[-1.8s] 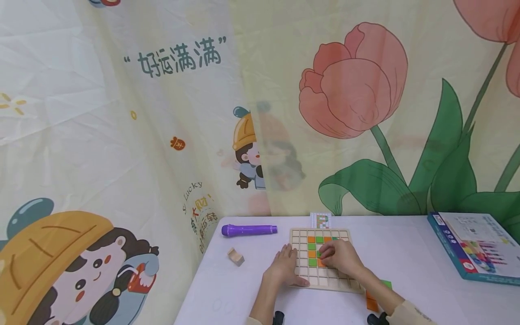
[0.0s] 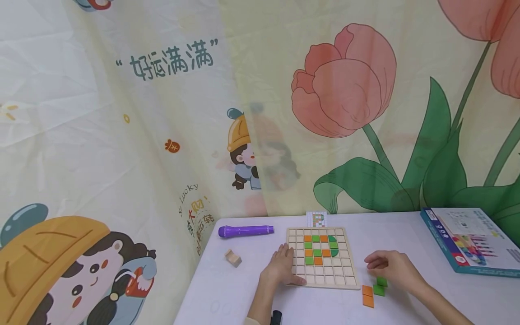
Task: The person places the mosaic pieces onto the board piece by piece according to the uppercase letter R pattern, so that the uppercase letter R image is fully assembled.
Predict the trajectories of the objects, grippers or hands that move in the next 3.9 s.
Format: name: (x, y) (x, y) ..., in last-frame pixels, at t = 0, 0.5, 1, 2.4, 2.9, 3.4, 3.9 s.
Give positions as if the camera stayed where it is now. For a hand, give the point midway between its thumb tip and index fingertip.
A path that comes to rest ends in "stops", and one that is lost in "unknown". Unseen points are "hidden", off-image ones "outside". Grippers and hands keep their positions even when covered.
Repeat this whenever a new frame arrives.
orange square tile: (367, 291) (367, 291) (368, 289) (348, 275) (326, 269) (314, 268) (310, 268)
right hand: (367, 268) (370, 289) (365, 290) (346, 272) (324, 264) (312, 263) (308, 264)

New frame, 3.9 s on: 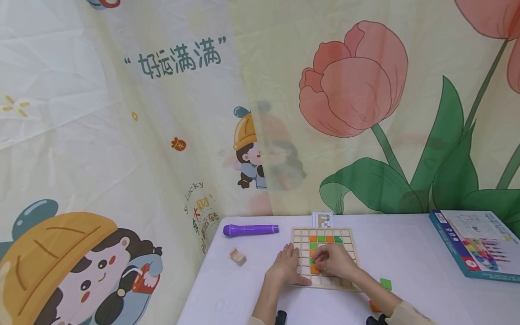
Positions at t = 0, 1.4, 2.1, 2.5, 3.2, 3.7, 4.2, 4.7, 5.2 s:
green square tile: (386, 283) (386, 283) (386, 283) (386, 283) (375, 275) (359, 271) (346, 269) (337, 269) (334, 270)
right hand: (313, 265) (357, 261) (378, 274) (381, 283) (374, 272) (357, 267) (343, 266) (334, 266) (332, 268)

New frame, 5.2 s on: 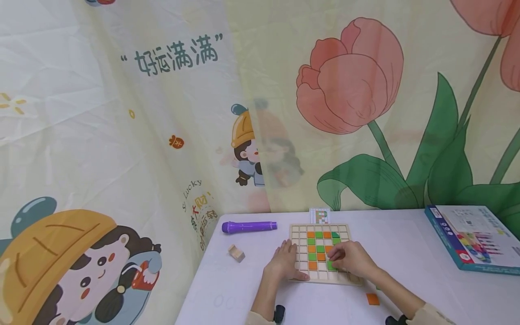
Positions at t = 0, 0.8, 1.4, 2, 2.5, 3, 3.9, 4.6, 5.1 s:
green square tile: (382, 286) (382, 286) (382, 286) (382, 285) (380, 283) (369, 273) (342, 267) (324, 267) (315, 271)
right hand: (330, 263) (339, 262) (364, 267) (378, 284) (377, 278) (368, 269) (342, 263) (323, 265) (314, 267)

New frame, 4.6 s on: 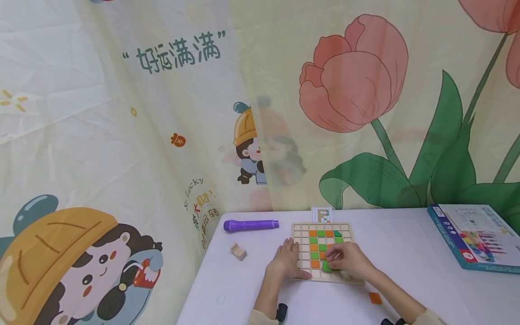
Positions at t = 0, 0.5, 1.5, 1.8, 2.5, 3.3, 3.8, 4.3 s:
green square tile: (327, 266) (317, 270) stops
right hand: (325, 263) (316, 266) (316, 272) (317, 273) (346, 279) (371, 295) (366, 287) unknown

